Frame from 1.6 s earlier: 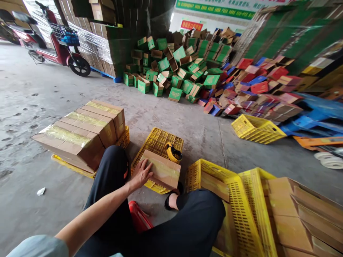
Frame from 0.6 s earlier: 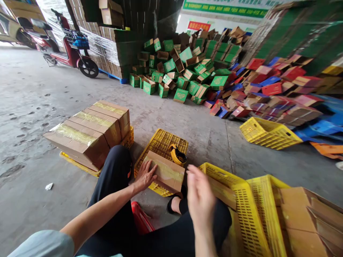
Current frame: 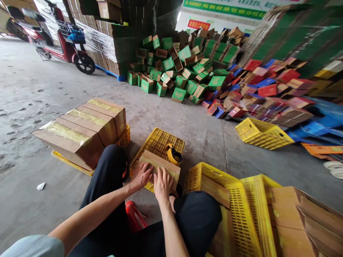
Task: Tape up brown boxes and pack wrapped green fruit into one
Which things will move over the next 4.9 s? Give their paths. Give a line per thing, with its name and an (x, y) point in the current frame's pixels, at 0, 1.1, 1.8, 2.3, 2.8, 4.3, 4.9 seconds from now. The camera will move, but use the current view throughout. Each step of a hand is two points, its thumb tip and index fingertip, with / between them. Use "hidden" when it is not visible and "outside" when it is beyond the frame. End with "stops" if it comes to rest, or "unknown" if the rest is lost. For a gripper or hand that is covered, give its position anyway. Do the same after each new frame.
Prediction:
left hand: (151, 174)/(154, 167) (151, 173)/(154, 164) (150, 170)/(152, 163) (150, 170)/(150, 161) (145, 162)/(142, 156) (148, 173)/(151, 158) (158, 182)/(162, 166)
right hand: (156, 175)/(158, 168) (155, 173)/(160, 166) (150, 176)/(151, 166) (161, 182)/(167, 175) (173, 184)/(177, 178) (150, 176)/(153, 164) (157, 180)/(166, 165)

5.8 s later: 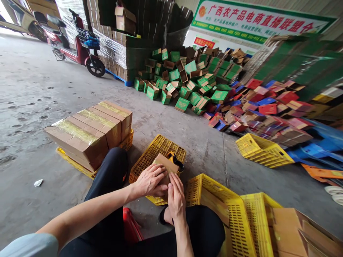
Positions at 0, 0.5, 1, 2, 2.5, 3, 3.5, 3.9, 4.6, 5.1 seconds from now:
taped brown cardboard box: (163, 173) (162, 173) (162, 174) (161, 178) (168, 184) (157, 180) stops
left hand: (167, 189)/(168, 173) (164, 175)/(167, 166) (162, 171)/(159, 154) (152, 165)/(153, 171) (154, 174)/(149, 180) (145, 169)/(139, 167) (143, 165)/(143, 164) (144, 167)/(143, 161) (145, 169)/(142, 160) (149, 177)/(152, 168)
right hand: (171, 185)/(170, 173) (169, 178)/(167, 167) (166, 177)/(175, 168) (175, 186)/(177, 178) (196, 199)/(195, 192) unknown

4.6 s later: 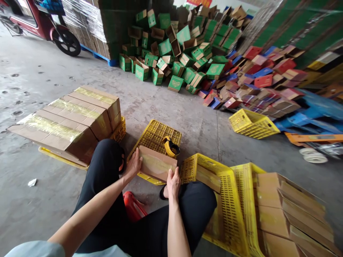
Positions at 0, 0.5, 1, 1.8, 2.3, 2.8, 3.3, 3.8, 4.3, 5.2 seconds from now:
taped brown cardboard box: (156, 164) (156, 164) (156, 164) (155, 164) (157, 167) (154, 138) (103, 94) (93, 80) (89, 80) (85, 85)
left hand: (141, 157)/(138, 148) (147, 164)/(148, 154) (150, 167)/(154, 159) (140, 159)/(136, 150) (141, 159)/(140, 152) (131, 130)/(131, 119) (79, 82)/(80, 76) (67, 59)/(73, 67) (70, 63)/(75, 69) (127, 118)/(132, 111)
right hand: (172, 169)/(177, 167) (164, 169)/(169, 164) (153, 168)/(154, 160) (166, 173)/(175, 169) unknown

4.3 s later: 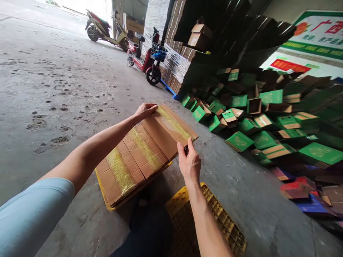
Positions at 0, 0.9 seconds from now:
taped brown cardboard box: (169, 130) (168, 144)
left hand: (158, 105)/(157, 109) (194, 209)/(201, 195)
right hand: (179, 142)/(190, 137) (204, 226)/(201, 212)

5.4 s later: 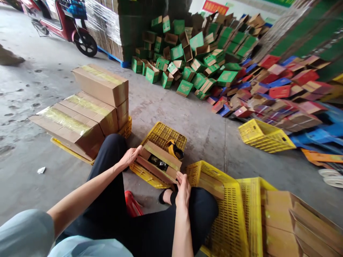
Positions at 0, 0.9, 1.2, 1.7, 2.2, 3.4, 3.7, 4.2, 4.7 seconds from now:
left hand: (142, 146)/(141, 157) (153, 168)/(149, 169) (145, 160)/(147, 160) (147, 162)/(145, 157) (144, 172)/(144, 161) (152, 169)/(151, 157) (157, 165)/(161, 152) (157, 164)/(158, 155) (157, 154)/(153, 149)
right hand: (185, 174)/(177, 171) (158, 170)/(157, 174) (170, 171)/(168, 173) (172, 175)/(174, 170) (163, 172)/(175, 154) (166, 160)/(169, 158) (163, 159)/(168, 159) unknown

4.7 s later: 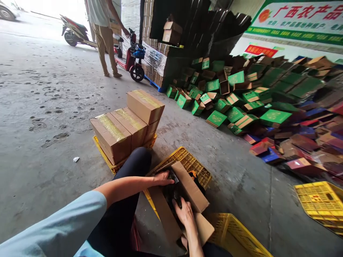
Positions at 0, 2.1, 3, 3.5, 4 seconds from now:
brown cardboard box with loose flaps: (178, 202) (183, 194) (177, 191) stops
plastic-wrapped green fruit: (174, 190) hidden (181, 183) (177, 186) (180, 185)
left hand: (174, 183)/(171, 176) (176, 196)/(177, 189) (180, 190)/(184, 175) (171, 184)/(180, 178) (174, 177)/(178, 170)

